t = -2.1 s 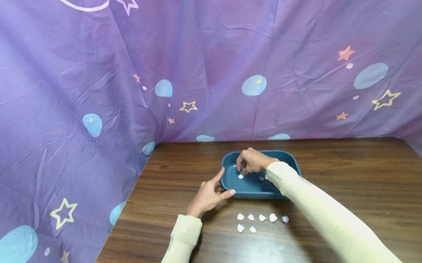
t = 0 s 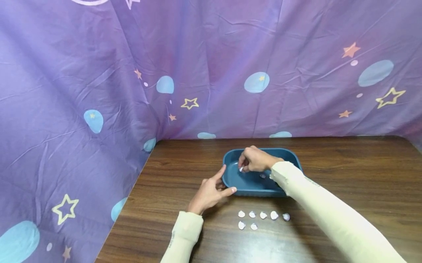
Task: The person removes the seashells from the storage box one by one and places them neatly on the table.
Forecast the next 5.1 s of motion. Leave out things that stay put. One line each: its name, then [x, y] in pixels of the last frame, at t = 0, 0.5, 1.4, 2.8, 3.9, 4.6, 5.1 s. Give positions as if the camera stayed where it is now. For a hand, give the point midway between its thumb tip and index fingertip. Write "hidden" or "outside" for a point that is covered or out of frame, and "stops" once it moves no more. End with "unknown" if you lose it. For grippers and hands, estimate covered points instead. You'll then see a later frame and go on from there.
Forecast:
small white seashell: [241, 169] [241, 168] [247, 175] [268, 220] [266, 226] stops
right hand: [246, 169] [246, 168] [250, 175] [272, 219] [272, 225] [267, 194] [264, 179]

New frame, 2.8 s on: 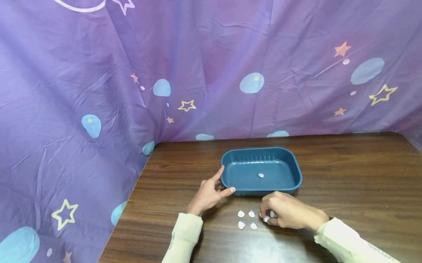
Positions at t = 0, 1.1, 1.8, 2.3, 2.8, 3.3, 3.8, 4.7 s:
right hand: [270, 218] [271, 223] [265, 193] [262, 178] [261, 168] [261, 167] [265, 174] [263, 173]

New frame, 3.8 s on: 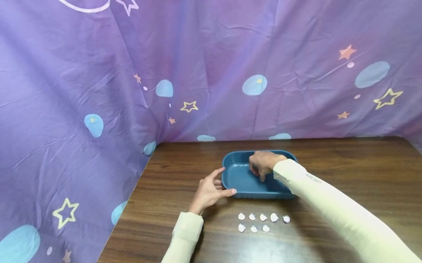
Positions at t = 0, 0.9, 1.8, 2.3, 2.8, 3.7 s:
small purplish-white seashell: hidden hidden [254, 172] [256, 180] [266, 196] [281, 229]
right hand: [266, 177] [265, 176] [256, 173] [258, 182] [268, 197] [282, 229]

